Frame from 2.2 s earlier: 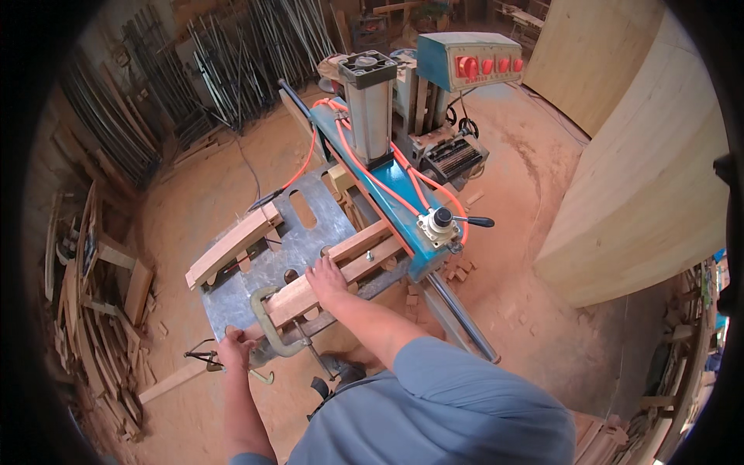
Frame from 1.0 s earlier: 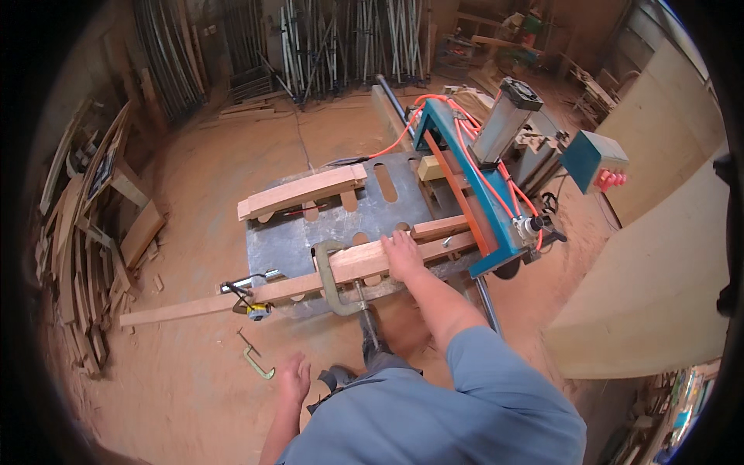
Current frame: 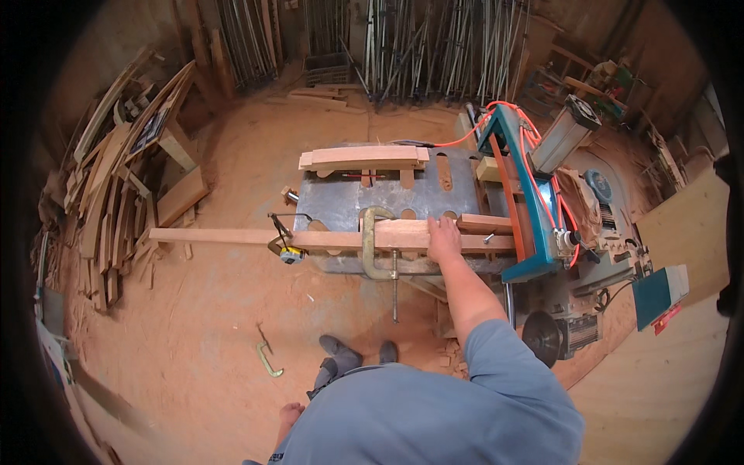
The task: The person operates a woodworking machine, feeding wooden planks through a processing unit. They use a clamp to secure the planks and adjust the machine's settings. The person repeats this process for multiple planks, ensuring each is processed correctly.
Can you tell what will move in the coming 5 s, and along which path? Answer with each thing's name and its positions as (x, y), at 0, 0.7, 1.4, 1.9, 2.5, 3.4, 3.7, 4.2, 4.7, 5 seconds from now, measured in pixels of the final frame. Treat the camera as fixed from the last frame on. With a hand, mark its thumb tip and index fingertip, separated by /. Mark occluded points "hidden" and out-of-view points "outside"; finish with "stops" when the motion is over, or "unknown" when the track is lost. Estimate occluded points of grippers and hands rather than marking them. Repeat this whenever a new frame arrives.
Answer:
left hand: (302, 408)/(301, 405) (268, 389)/(268, 389) (272, 366)/(272, 367) (291, 393)/(292, 393) (305, 409)/(305, 408) (276, 392)/(277, 391) (280, 380)/(281, 379) (315, 385)/(313, 380) (322, 378)/(317, 373) (320, 396)/(317, 393)

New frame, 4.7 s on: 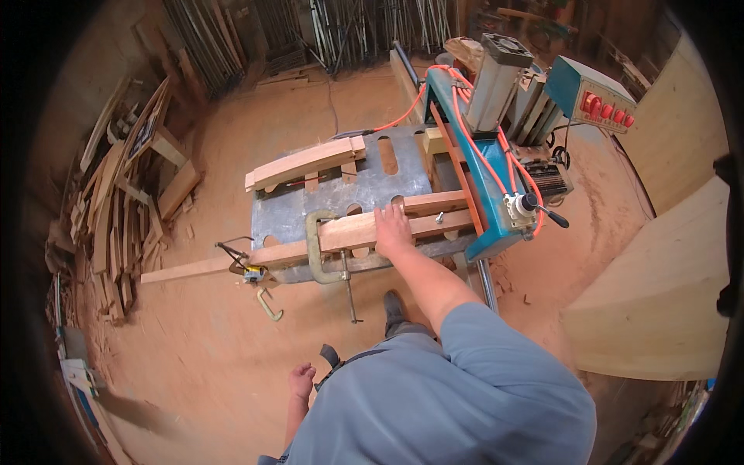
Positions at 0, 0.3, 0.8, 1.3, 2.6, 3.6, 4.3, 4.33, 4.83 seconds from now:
curved wooden plank: hidden hidden (410, 218) (410, 218) (431, 215) (288, 170) (303, 151) (304, 150) (316, 145)
short straight wooden spacer block: (435, 203) (435, 203) (435, 203) (437, 204) (406, 163) stops
black clamp valve lever: (556, 217) (556, 217) (556, 217) (546, 229) (522, 218) stops
left hand: (313, 370)/(310, 365) (315, 387)/(313, 384) (306, 274)/(306, 270) (416, 218)/(413, 203) (448, 219)/(444, 210) (275, 190)/(275, 176) (290, 178)/(298, 166) (292, 180)/(299, 168) (371, 219)/(373, 211)
right hand: (383, 238)/(379, 209) (386, 240)/(381, 213) (401, 287)/(392, 276) (554, 218)/(551, 210) (510, 378)/(512, 374) (500, 368)/(501, 364) (495, 387)/(497, 383) (495, 385)/(498, 381) (512, 362)/(511, 360)

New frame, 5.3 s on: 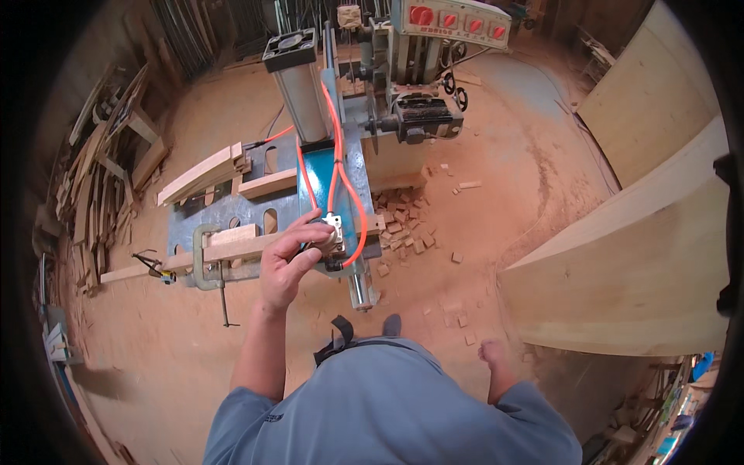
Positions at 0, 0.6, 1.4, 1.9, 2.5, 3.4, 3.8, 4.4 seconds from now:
left hand: (318, 256)/(325, 239) (260, 285)/(269, 274) (380, 380)/(384, 382) (386, 371)/(385, 370) (392, 373)/(390, 374) (394, 382)/(393, 381) (406, 387)/(403, 387) (430, 411)/(428, 410)
right hand: (482, 344)/(480, 346) (524, 109)/(525, 110) (468, 34)/(478, 29) (443, 28)/(449, 22) (418, 22)/(415, 17) (484, 278)/(481, 279) (469, 260)/(473, 261) (415, 330)/(411, 326)

